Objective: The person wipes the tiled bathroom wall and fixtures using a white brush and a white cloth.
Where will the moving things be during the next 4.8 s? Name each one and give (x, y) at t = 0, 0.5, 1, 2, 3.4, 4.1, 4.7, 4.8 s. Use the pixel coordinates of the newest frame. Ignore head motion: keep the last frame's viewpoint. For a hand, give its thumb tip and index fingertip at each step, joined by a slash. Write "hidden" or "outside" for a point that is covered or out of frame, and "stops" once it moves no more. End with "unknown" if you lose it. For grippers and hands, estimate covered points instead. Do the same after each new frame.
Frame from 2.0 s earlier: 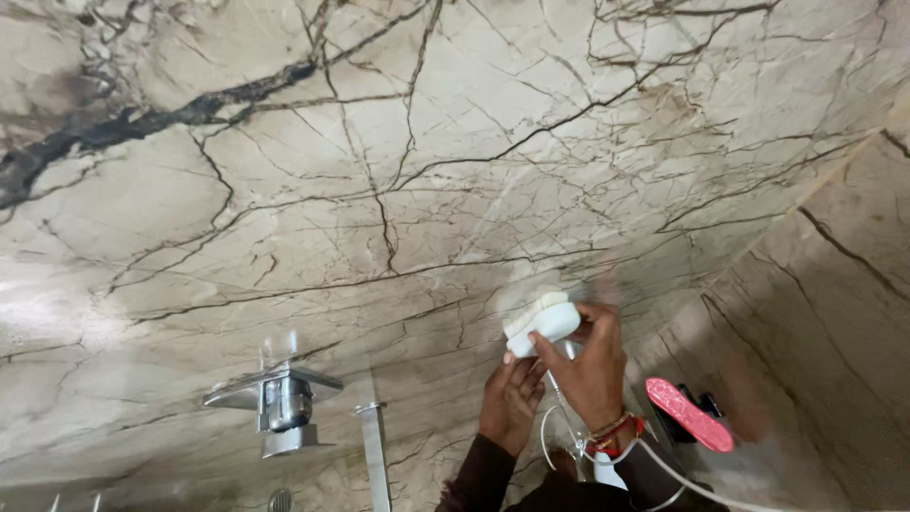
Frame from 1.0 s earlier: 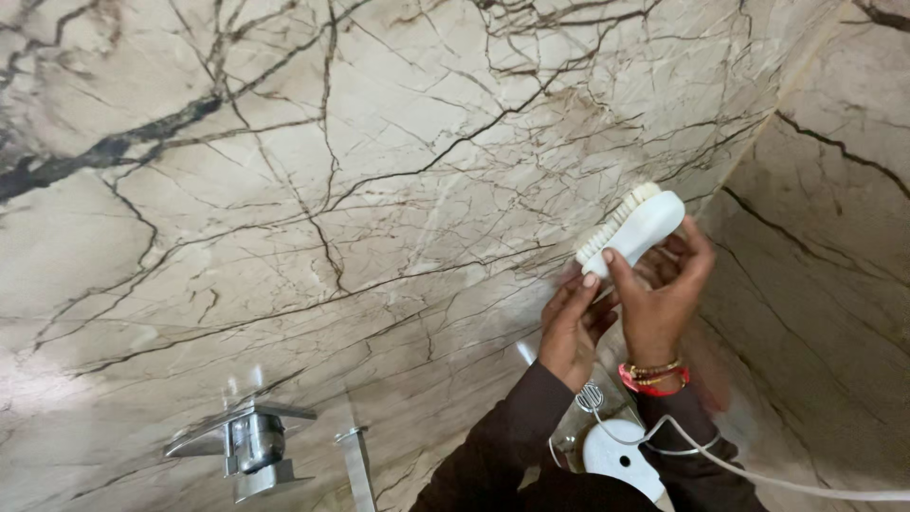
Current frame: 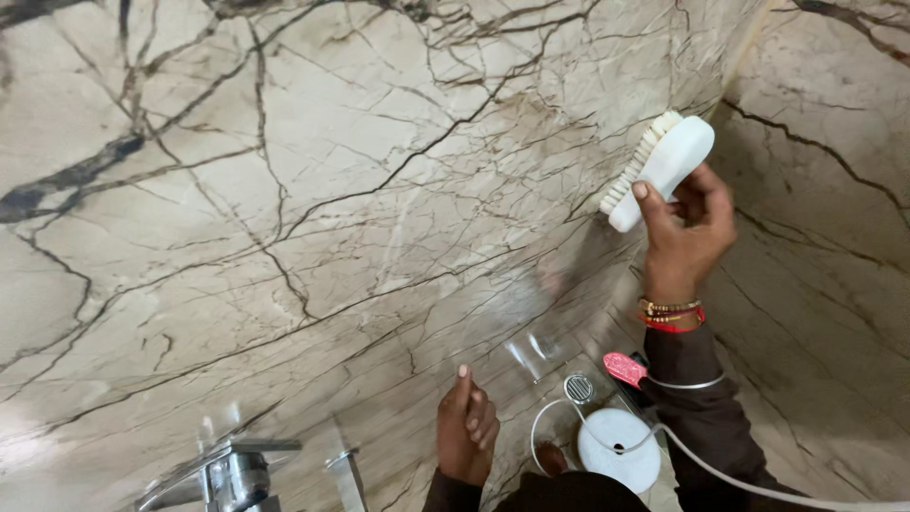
white scrub brush: (657, 172) (563, 302) (676, 175) (347, 282) outside (228, 472) outside outside
left hand: (461, 370)/(475, 396) (494, 369)/(501, 388) (586, 327)/(582, 306) (333, 337)/(254, 321) outside outside outside outside
right hand: (640, 187)/(685, 163) (550, 315)/(579, 303) (657, 192)/(717, 168) (375, 308)/(355, 301) (143, 372)/outside (281, 467)/(254, 463) outside outside

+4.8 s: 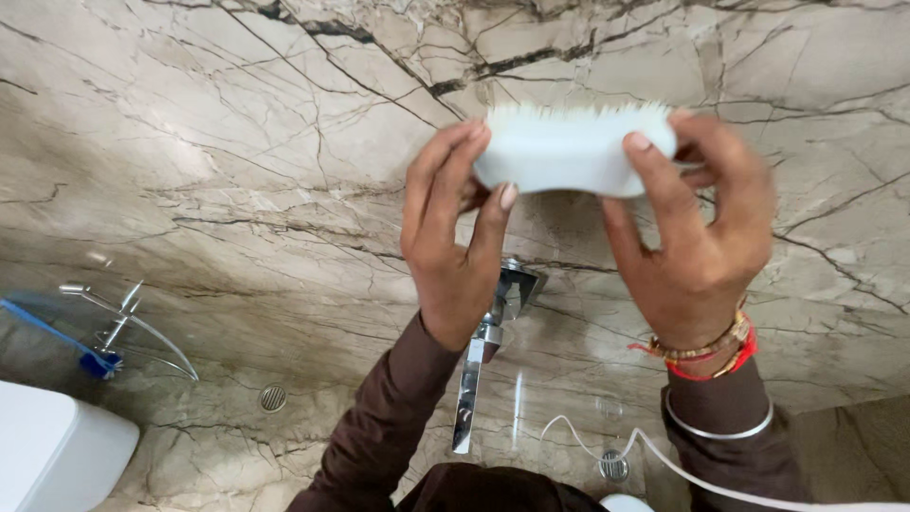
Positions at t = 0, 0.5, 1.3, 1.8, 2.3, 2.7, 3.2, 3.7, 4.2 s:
white scrub brush: (574, 151) (516, 228) (565, 245) (719, 200) (809, 211) (811, 299) outside outside outside
left hand: (506, 186)/(482, 140) (465, 254)/(452, 212) (519, 271)/(504, 240) (653, 225)/(662, 173) (729, 238)/(746, 188) (760, 317)/(777, 283) outside outside outside
right hand: (618, 189)/(637, 146) (551, 254)/(555, 225) (596, 274)/(609, 248) (733, 231)/(793, 205) (809, 247)/(898, 213) (813, 329)/(874, 305) outside outside outside

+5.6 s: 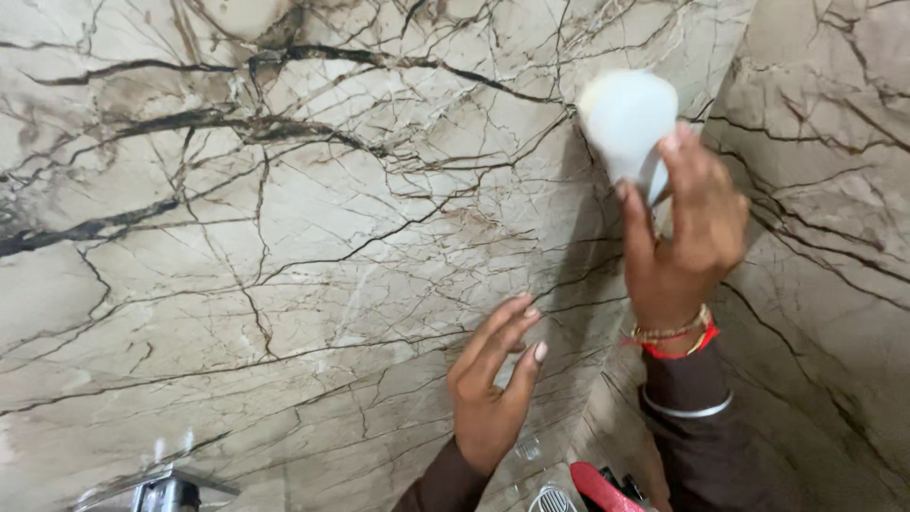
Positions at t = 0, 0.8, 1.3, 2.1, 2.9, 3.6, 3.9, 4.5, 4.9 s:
white scrub brush: (628, 131) (640, 255) (703, 89) (632, 277) (491, 347) (446, 382) (442, 387) (443, 363) (408, 415)
left hand: (534, 348)/(531, 313) (532, 403)/(529, 374) (511, 395)/(508, 368) (478, 404)/(486, 384) (423, 391)/(457, 387) (411, 404)/(436, 406) (408, 407)/(428, 414) (396, 386)/(427, 390) (369, 434)/(395, 443)
right hand: (627, 179)/(668, 140) (624, 282)/(660, 265) (687, 147)/(732, 100) (614, 303)/(644, 292) (473, 366)/(513, 357) (444, 391)/(485, 378) (437, 397)/(471, 383) (443, 370)/(488, 355) (412, 414)/(450, 401)

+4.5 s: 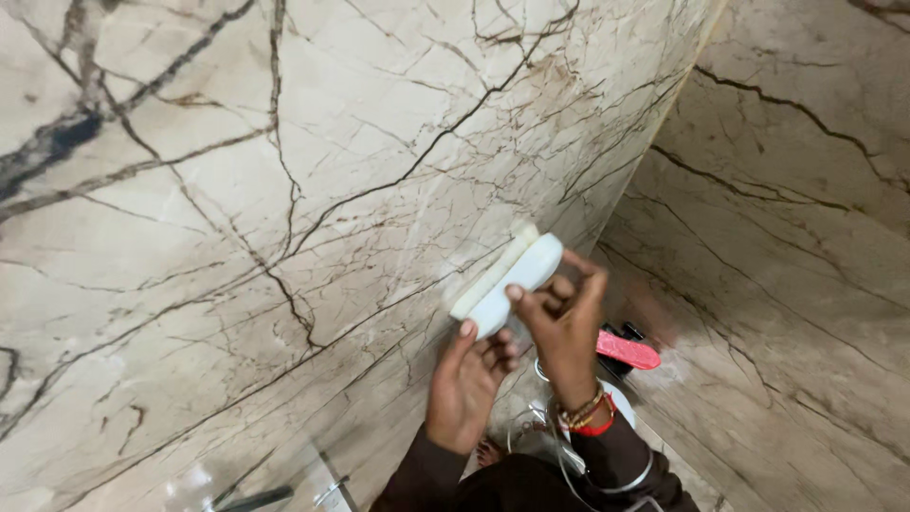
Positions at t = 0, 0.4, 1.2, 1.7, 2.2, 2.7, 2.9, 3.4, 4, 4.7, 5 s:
white scrub brush: (508, 282) (459, 349) (642, 139) (596, 238) (656, 152) (601, 240) (598, 245) (647, 160) (521, 284) (557, 247) (506, 301)
left hand: (465, 325)/(494, 317) (423, 382)/(449, 380) (604, 170)/(631, 176) (576, 247)/(592, 259) (614, 181)/(641, 189) (575, 257)/(591, 265) (578, 258)/(594, 268) (562, 197)/(641, 195) (454, 302)/(565, 297) (355, 396)/(479, 391) (336, 404)/outside
right hand: (515, 290)/(558, 256) (473, 347)/(503, 320) (667, 136)/(686, 136) (615, 232)/(612, 240) (679, 142)/(675, 153) (614, 236)/(605, 246) (609, 240)/(599, 251) (661, 156)/(656, 144) (545, 283)/(548, 268) (558, 255)/(592, 247) (498, 319)/(527, 310)

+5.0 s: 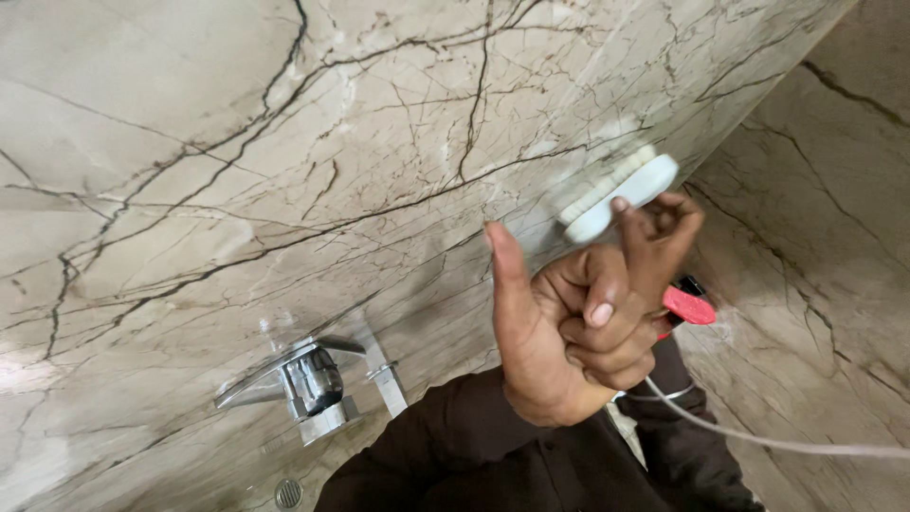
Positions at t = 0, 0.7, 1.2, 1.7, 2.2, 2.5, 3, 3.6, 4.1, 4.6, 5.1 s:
white scrub brush: (617, 193) (642, 175) (799, 73) (732, 118) (707, 122) (540, 235) (382, 337) (339, 361) (424, 326) (565, 200) (570, 247)
left hand: (484, 224)/(584, 328) (646, 103)/(867, 62) (693, 149)/(706, 152) (696, 141)/(721, 145) (660, 162)/(679, 169) (500, 267)/(530, 273) (353, 378)/(395, 362) (335, 399)/(380, 368) (399, 358)/(438, 342) (514, 254)/(549, 238) (538, 274)/(571, 267)
right hand: (604, 211)/(638, 206) (622, 198)/(658, 186) (800, 78)/(855, 69) (725, 125)/(780, 116) (704, 131)/(758, 127) (549, 244)/(596, 247) (376, 360)/(434, 352) (315, 413)/(353, 387) (408, 356)/(443, 320) (570, 214)/(615, 171) (581, 266)/(608, 231)

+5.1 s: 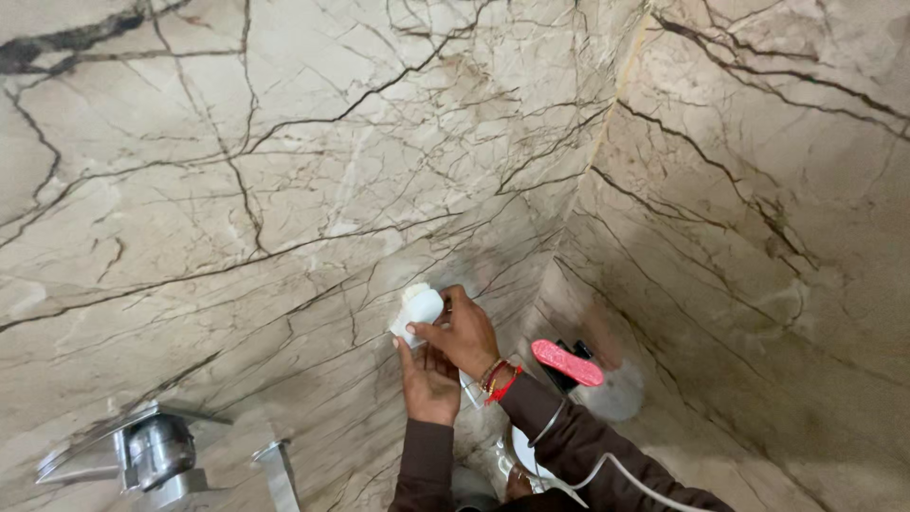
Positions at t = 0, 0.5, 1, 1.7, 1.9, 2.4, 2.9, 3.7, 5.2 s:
white scrub brush: (417, 313) (509, 209) (623, 120) (693, 126) (626, 158) (732, 54) (632, 153) (792, 159) (678, 203)
left hand: (395, 338)/(431, 332) (484, 240)/(519, 238) (579, 170)/(596, 175) (668, 128)/(662, 93) (602, 159)/(596, 142) (699, 59)/(691, 16) (604, 157)/(596, 135) (745, 157)/(754, 108) (637, 209)/(632, 187)
right hand: (411, 327)/(439, 298) (505, 215)/(536, 195) (602, 141)/(656, 120) (681, 170)/(706, 135) (623, 191)/(635, 153) (720, 109)/(758, 59) (630, 186)/(646, 150) (775, 212)/(840, 181) (685, 238)/(710, 207)

